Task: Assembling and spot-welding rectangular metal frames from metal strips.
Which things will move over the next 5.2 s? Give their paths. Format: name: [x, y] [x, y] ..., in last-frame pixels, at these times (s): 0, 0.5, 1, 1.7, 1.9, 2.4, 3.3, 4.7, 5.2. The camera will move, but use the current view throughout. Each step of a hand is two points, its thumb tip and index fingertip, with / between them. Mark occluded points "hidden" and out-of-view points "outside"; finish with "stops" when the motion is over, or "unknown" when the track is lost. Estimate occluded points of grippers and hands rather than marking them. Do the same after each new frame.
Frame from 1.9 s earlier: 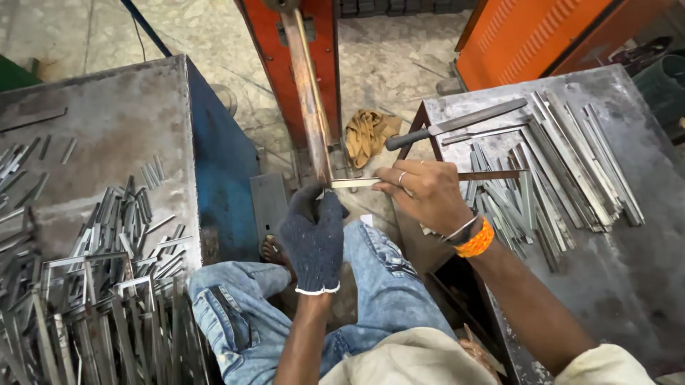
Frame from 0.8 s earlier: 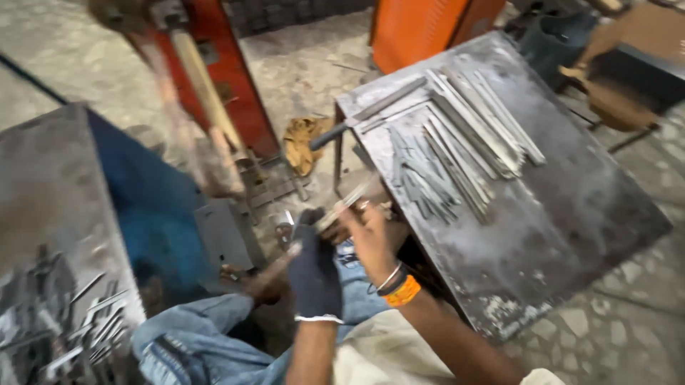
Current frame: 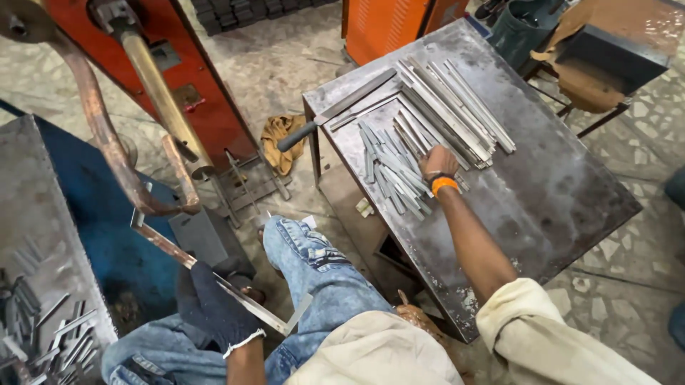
rust-stained rectangular metal frame: [209, 276] [174, 310] [168, 349] [185, 335] [184, 335] [254, 283] [298, 207] [149, 344] [115, 344]
long metal strip: [420, 144] [386, 168] [243, 297] [242, 300] [239, 295] [268, 234] [276, 162] hidden hidden
left hand: [200, 269]/[202, 260] [164, 299]/[138, 272] [158, 332]/[126, 303] [176, 321]/[156, 295] [174, 316]/[164, 292] [250, 297]/[202, 276] [193, 225]/[176, 207] [179, 258]/[195, 247] [63, 286]/[125, 303]
right hand: [422, 158]/[427, 156] [380, 165]/[391, 140] [223, 281]/[215, 244] [213, 275]/[205, 237] [215, 273]/[206, 235] [237, 237]/[219, 200] [234, 191]/[202, 186] [240, 244]/[236, 209] [212, 254]/[206, 223]

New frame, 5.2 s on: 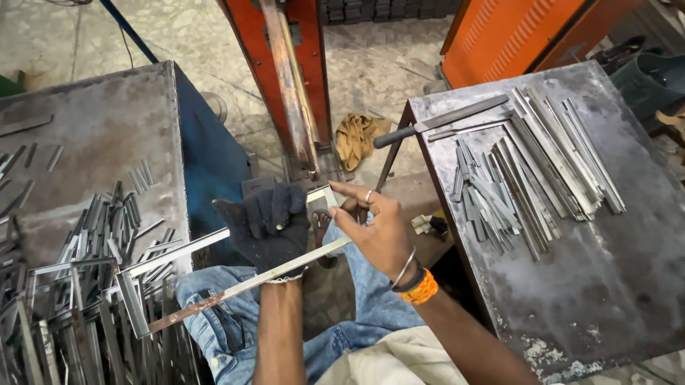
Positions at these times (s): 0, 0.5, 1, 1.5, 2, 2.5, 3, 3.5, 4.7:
rust-stained rectangular metal frame: [242, 265] [230, 243] [236, 246] [227, 241] [234, 237] [153, 272] outside hidden hidden
left hand: [218, 202]/[255, 233] [209, 178]/[246, 211] [211, 182]/[249, 213] [204, 173]/[242, 204] [213, 177]/[247, 209] [190, 199]/[210, 216] outside [331, 226]/[329, 218] [431, 224]/[428, 215]
right hand: [332, 212]/[332, 183] [322, 189]/[321, 163] [325, 187]/[331, 155] [320, 181]/[334, 153] [323, 183]/[336, 159] [297, 222]/[313, 206] [292, 266]/[296, 253] [385, 219]/[390, 218] [522, 186]/[529, 188]

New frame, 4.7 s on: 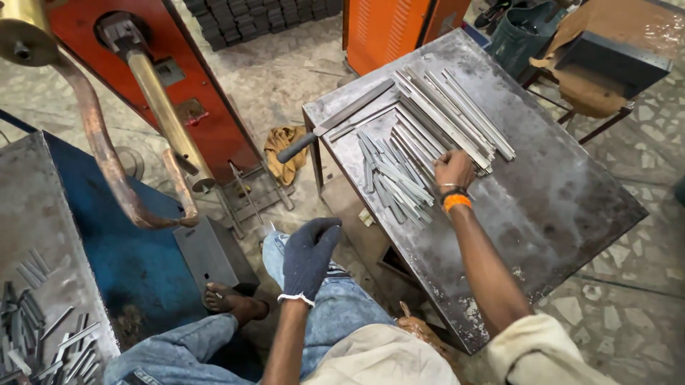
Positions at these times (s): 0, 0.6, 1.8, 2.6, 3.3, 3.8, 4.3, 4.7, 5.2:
shiny metal strip frame: [430, 148] [315, 224] [125, 322] [72, 306] [86, 296] [246, 267] [296, 234] [299, 242] [314, 238]
short flat metal strip: hidden hidden [226, 248] [200, 227] [202, 223] hidden hidden hidden hidden
left hand: [335, 232]/[333, 223] [306, 209]/[315, 201] [172, 273]/[169, 270] [150, 250]/[144, 247] [147, 248]/[146, 244] [235, 280]/[237, 263] [294, 246]/[292, 244] [299, 254]/[304, 244] [306, 249]/[306, 240]
right hand: [433, 163]/[439, 163] [347, 222]/[352, 214] [227, 264]/[219, 227] [197, 233]/[190, 209] [200, 234]/[205, 180] [299, 247]/[295, 201] [381, 194]/[383, 185] [388, 179]/[392, 178] [377, 194]/[373, 186]

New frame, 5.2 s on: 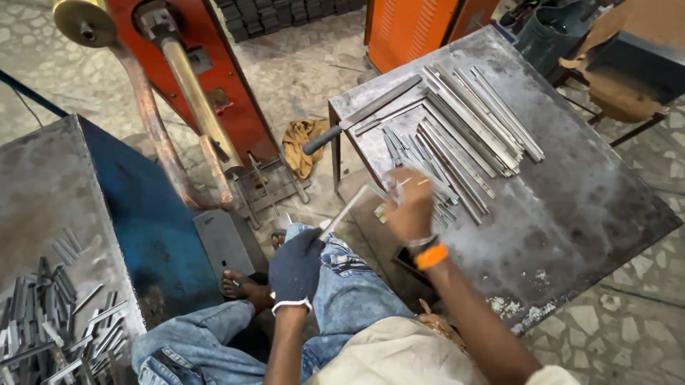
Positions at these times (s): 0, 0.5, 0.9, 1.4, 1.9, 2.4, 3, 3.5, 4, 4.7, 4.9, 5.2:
shiny metal strip frame: [326, 229] [394, 190] [390, 186] [369, 191] [326, 180] [292, 178] [297, 170] [297, 173] [283, 244] [268, 252] [260, 264] [234, 267]
short flat metal strip: hidden hidden hidden hidden [249, 224] [186, 238] [211, 220] [212, 222] hidden hidden hidden hidden
left hand: [318, 240]/[318, 231] [304, 234]/[297, 226] [331, 232]/[328, 224] [342, 224]/[337, 216] [256, 226]/[260, 217] [191, 248]/[163, 225] [212, 225]/[202, 212] [214, 227]/[202, 210] [302, 265]/[318, 260] [260, 249]/[268, 237] [247, 258]/[261, 254] [224, 256]/[221, 245]
right hand: [389, 185]/[386, 178] [389, 188]/[390, 185] [390, 186]/[393, 185] [371, 198]/[371, 189] [316, 186]/[321, 175] [274, 189]/[269, 177] [264, 194]/[264, 174] [266, 195]/[267, 179] [275, 209]/[280, 203] [394, 230]/[395, 231] [440, 162]/[443, 163] [444, 152]/[447, 152]

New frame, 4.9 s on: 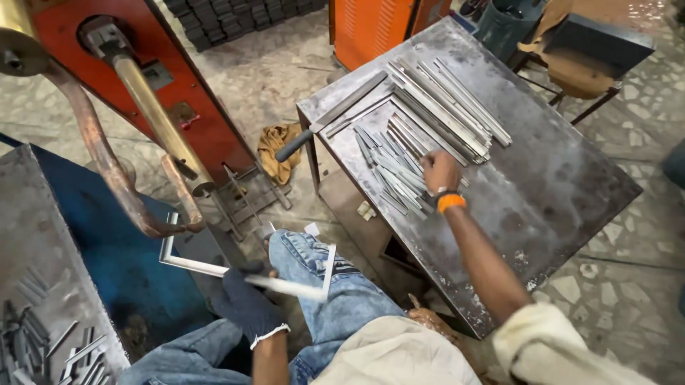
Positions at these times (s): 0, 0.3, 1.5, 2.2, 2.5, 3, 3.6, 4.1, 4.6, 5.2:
shiny metal strip frame: [244, 278] [216, 284] [177, 355] [201, 345] [199, 342] [294, 247] [299, 213] [303, 213] [290, 209] [184, 355]
long metal strip: hidden [422, 143] [267, 291] [254, 299] [253, 297] [277, 200] [270, 172] [275, 172] hidden hidden
left hand: [231, 273]/[245, 267] [205, 274]/[201, 263] [167, 340]/[129, 307] [187, 325]/[154, 299] [185, 322]/[152, 295] [286, 284]/[246, 267] [193, 239]/[185, 223] [199, 237]/[190, 224] [185, 255]/[174, 230] [208, 271]/[228, 258]
right hand: [419, 162]/[423, 162] [424, 151]/[427, 151] [243, 272]/[232, 238] [222, 274]/[212, 244] [224, 272]/[211, 241] [247, 224]/[246, 210] [230, 209]/[210, 199] [232, 213]/[216, 200] [232, 217]/[212, 206] [243, 261]/[231, 232]

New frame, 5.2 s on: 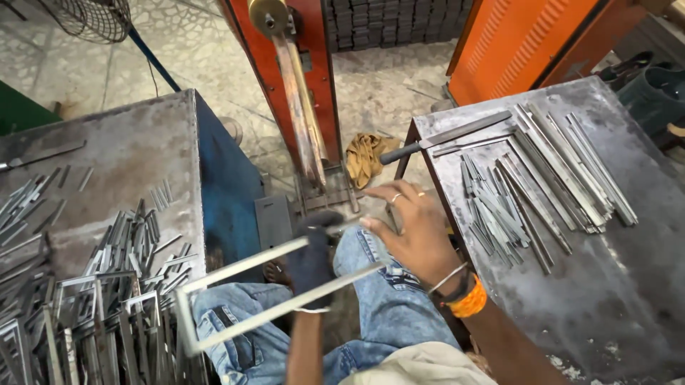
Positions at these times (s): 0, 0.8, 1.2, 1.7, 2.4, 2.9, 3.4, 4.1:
shiny metal strip frame: [280, 289] [244, 263] [243, 254] [244, 253] [33, 357] hidden hidden hidden
long metal strip: hidden hidden hidden hidden hidden hidden [515, 196] [422, 210]
left hand: [320, 225]/[336, 220] [217, 212]/[257, 235] [218, 197]/[256, 226] [219, 199]/[259, 226] [41, 361]/[36, 359] [286, 251]/[278, 244] [415, 236]/[411, 227] [429, 208]/[434, 204]
right hand: [363, 224]/[363, 195] [330, 208]/[328, 187] [329, 197]/[325, 178] [331, 195]/[340, 161] [315, 271]/[312, 259] [445, 228]/[448, 227] [522, 217]/[527, 217] [505, 204]/[510, 202]

